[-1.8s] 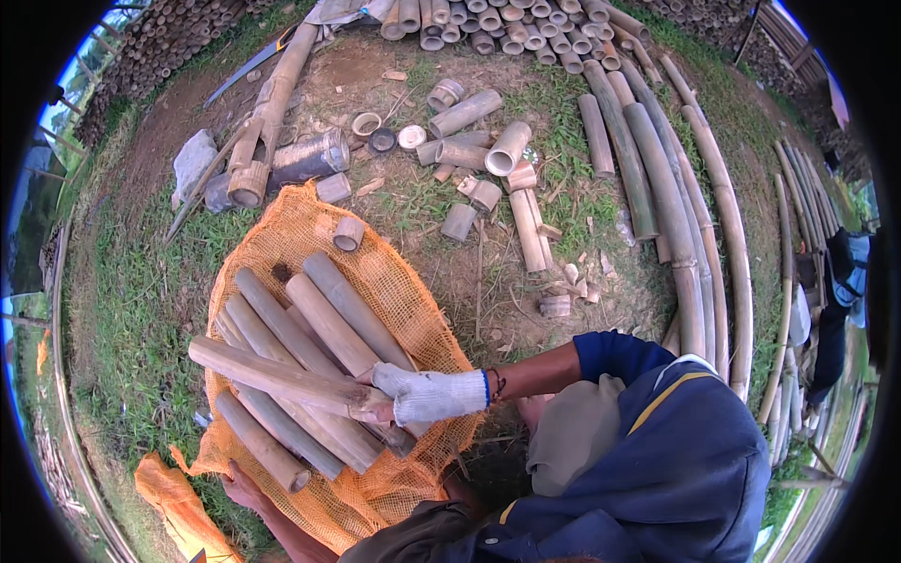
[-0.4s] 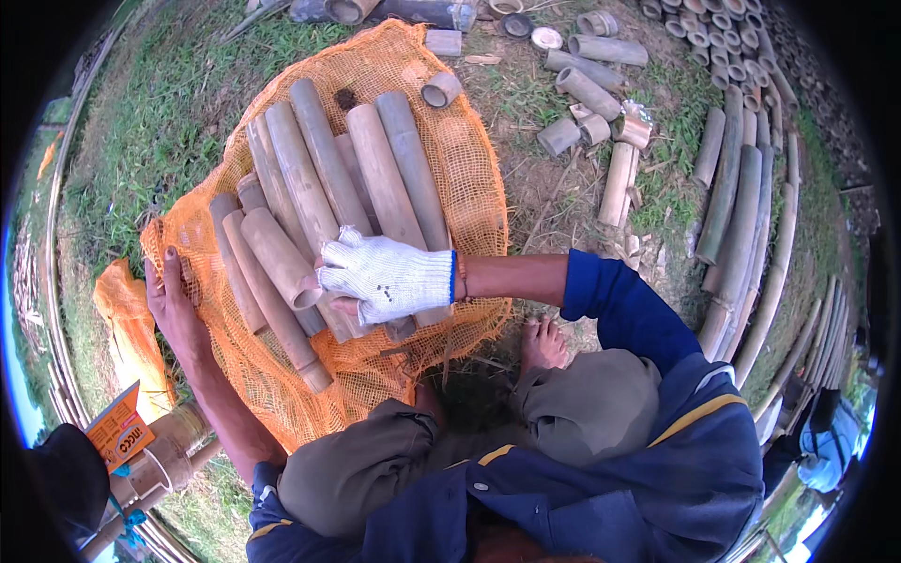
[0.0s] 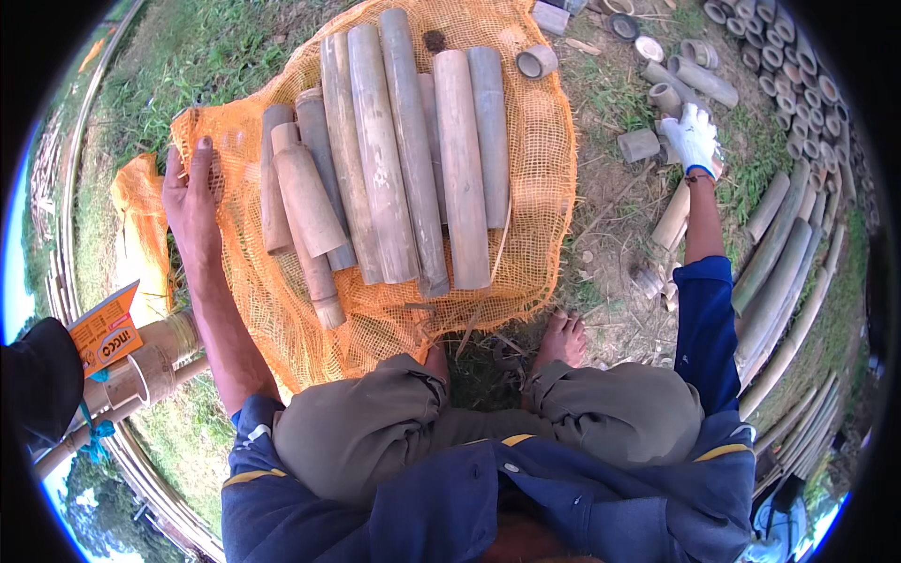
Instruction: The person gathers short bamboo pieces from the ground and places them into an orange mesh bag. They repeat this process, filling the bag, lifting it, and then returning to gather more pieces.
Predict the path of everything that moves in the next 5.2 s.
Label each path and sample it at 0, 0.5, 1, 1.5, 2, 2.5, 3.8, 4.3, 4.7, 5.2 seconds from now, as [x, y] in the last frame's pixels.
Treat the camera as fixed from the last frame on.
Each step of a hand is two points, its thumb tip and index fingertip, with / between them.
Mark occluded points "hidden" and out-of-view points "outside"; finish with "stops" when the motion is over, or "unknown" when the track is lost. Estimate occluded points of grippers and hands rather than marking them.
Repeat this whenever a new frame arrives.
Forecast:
orange mesh bag: [380, 197] [382, 210] [405, 176] [358, 199] [395, 169] [417, 161] [418, 166] [408, 168] [405, 170] [405, 176]
short gray-brown bamboo tube: [669, 101] [449, 152] [435, 188] stops
pale split bamboo piece: [673, 218] [673, 218] [690, 184] [576, 172] hidden hidden hidden hidden hidden hidden
medium gray bamboo tube: [673, 83] [673, 83] [673, 83] [673, 83] [673, 83] [663, 87] [738, 183] [623, 113] [312, 203] [312, 203]
medium pinkish-brown bamboo tube: [766, 207] [766, 207] [766, 207] [766, 207] [766, 207] [766, 207] [755, 192] [632, 91] [346, 146] [346, 154]
left hand: [210, 142]/[195, 141] [222, 140]/[199, 137] [211, 151]/[202, 143] [190, 159]/[183, 159] [197, 166]/[178, 167] [234, 133]/[201, 134] [235, 125]/[213, 116] [218, 133]/[201, 124] [223, 142]/[201, 136] [229, 143]/[209, 128]
right hand: [665, 116]/[685, 104] [449, 173]/[471, 141] [662, 176]/[698, 175] [569, 165]/[592, 114] [514, 108]/[529, 70] [679, 101]/[685, 91] [708, 204]/[740, 200] [614, 185]/[627, 137] [374, 257]/[369, 203] [711, 332]/[709, 338]

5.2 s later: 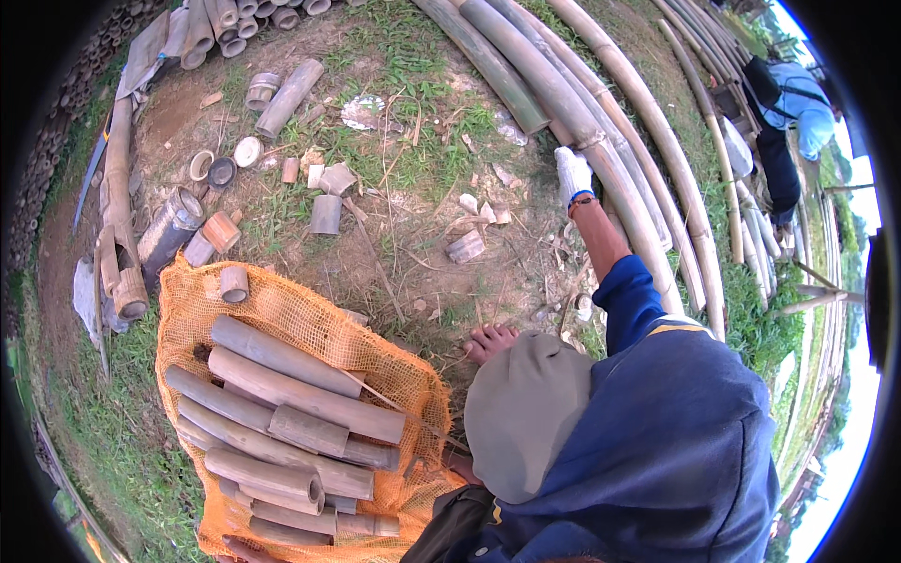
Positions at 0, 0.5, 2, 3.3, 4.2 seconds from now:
orange mesh bag: [303, 422] [292, 435] [291, 437] [276, 434] [288, 465]
dark cracked bamboo tube: [603, 217] [603, 217] [393, 278] [263, 531] [263, 531]
long thick bamboo pole: [486, 63] [472, 80] [372, 104] [395, 61] [368, 111]
stubby gray bamboo piece: [325, 214] [325, 214] [325, 214] [325, 214] [238, 287]
left hand: [230, 539]/[214, 541] [224, 548]/[241, 559] [229, 541]/[226, 539] [221, 559]/[213, 556] outside
right hand: [557, 150]/[564, 152] [477, 126]/[481, 124] [443, 234]/[411, 221] [411, 132]/[429, 97] [264, 296]/[231, 278]

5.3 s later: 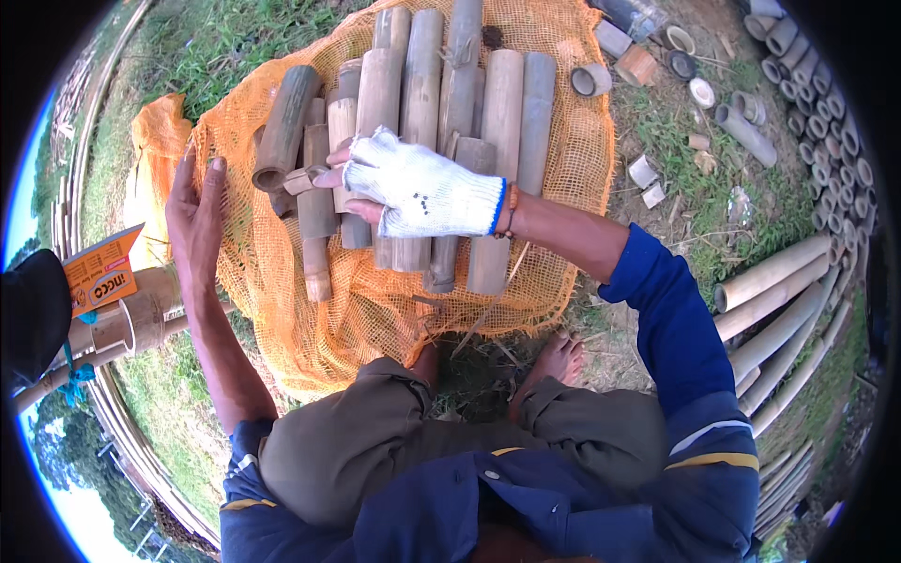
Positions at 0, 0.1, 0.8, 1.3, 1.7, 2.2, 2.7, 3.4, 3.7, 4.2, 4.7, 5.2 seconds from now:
orange mesh bag: [408, 183] [401, 185] [408, 192] [396, 202] [406, 178] [402, 176] [392, 196] [415, 173] stops
short bamboo ring: [590, 80] [590, 80] [611, 56] [418, 107] [291, 229] [291, 229] [291, 229] [291, 229] hidden hidden hidden hidden
stubby orange-brown bamboo piece: [636, 65] [636, 65] [533, 102] [423, 162] [372, 273] [372, 273] [372, 273] [372, 273] [372, 273] [359, 272] [294, 232] [288, 216]
stubby pale gray bamboo tube: [612, 38] [612, 38] [612, 38] [612, 38] [612, 38] [613, 37] [486, 86] [294, 258] stops
pale curved bamboo scraps: [646, 177] [646, 177] [646, 177] [646, 177] [646, 177] [646, 177] [646, 177] [646, 177] [646, 177] [646, 180] [610, 197] [483, 166]
left hand: [219, 156]/[200, 146] [213, 161]/[189, 150] [231, 143]/[197, 129] [152, 167]/[160, 153] [161, 171]/[171, 152] [201, 149]/[201, 130] [179, 178]/[181, 161] [238, 190]/[203, 161] [356, 283]/[369, 268] [370, 283]/[351, 248] [301, 245]/[275, 224] [264, 221]/[235, 219]
right hand: [364, 202]/[336, 170] [489, 76]/[487, 40] [617, 75]/[622, 47] [414, 163]/[372, 78] [334, 188]/[317, 127] [609, 50]/[629, 29] [499, 116]/[493, 59] [427, 345]/[406, 330] [562, 180]/[567, 150] [643, 200]/[640, 172] [594, 242]/[598, 201] [709, 194]/[726, 162]

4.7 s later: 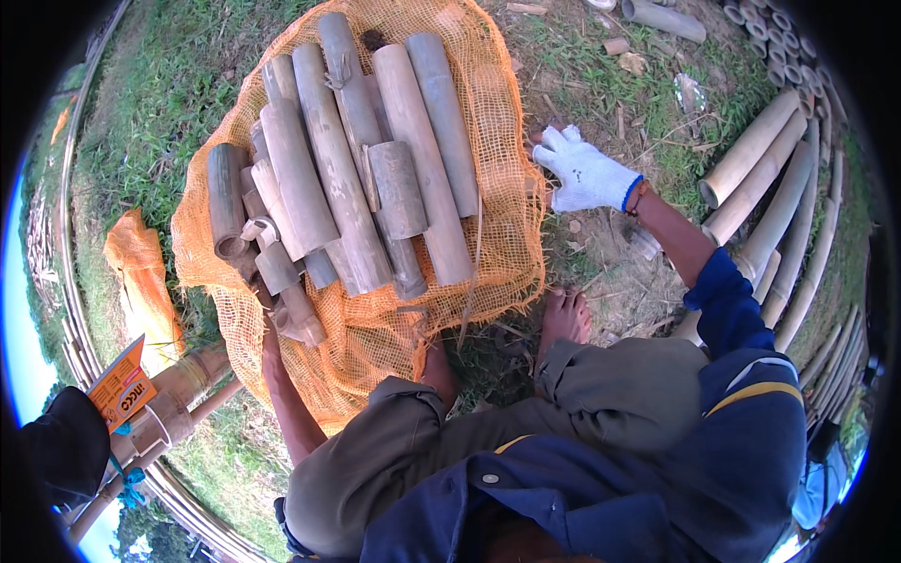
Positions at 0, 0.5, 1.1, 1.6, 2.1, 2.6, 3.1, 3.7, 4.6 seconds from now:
orange mesh bag: [359, 197] [359, 197] [359, 197] [359, 197] [347, 195] [371, 254] [371, 254] [387, 280] [362, 214]
pale curved bamboo scraps: [546, 141] [402, 173] [216, 256] [242, 268] [242, 268] [242, 268] hidden hidden hidden
short tan bamboo tube: hidden [622, 70] [227, 307] [246, 291] [286, 311] [286, 311] [286, 311] hidden hidden
short gray-green bamboo tube: hidden hidden hidden hidden hidden hidden [377, 223] [323, 281] [323, 281]
left hand: [283, 311]/[257, 302] [246, 303]/[224, 312] [209, 337]/[187, 331] [246, 313]/[227, 298] [266, 325]/[275, 329] [283, 316]/[252, 315] [428, 345]/[408, 310] [337, 314]/[325, 296] [320, 334]/[314, 316]
right hand: [548, 192]/[533, 150] [642, 90]/[642, 50] [291, 318]/[233, 302] [557, 115]/[551, 91] [483, 123]/[473, 79] [539, 93]/[532, 57] [371, 253]/[313, 216] [521, 346]/[502, 348] [316, 357]/[266, 329]

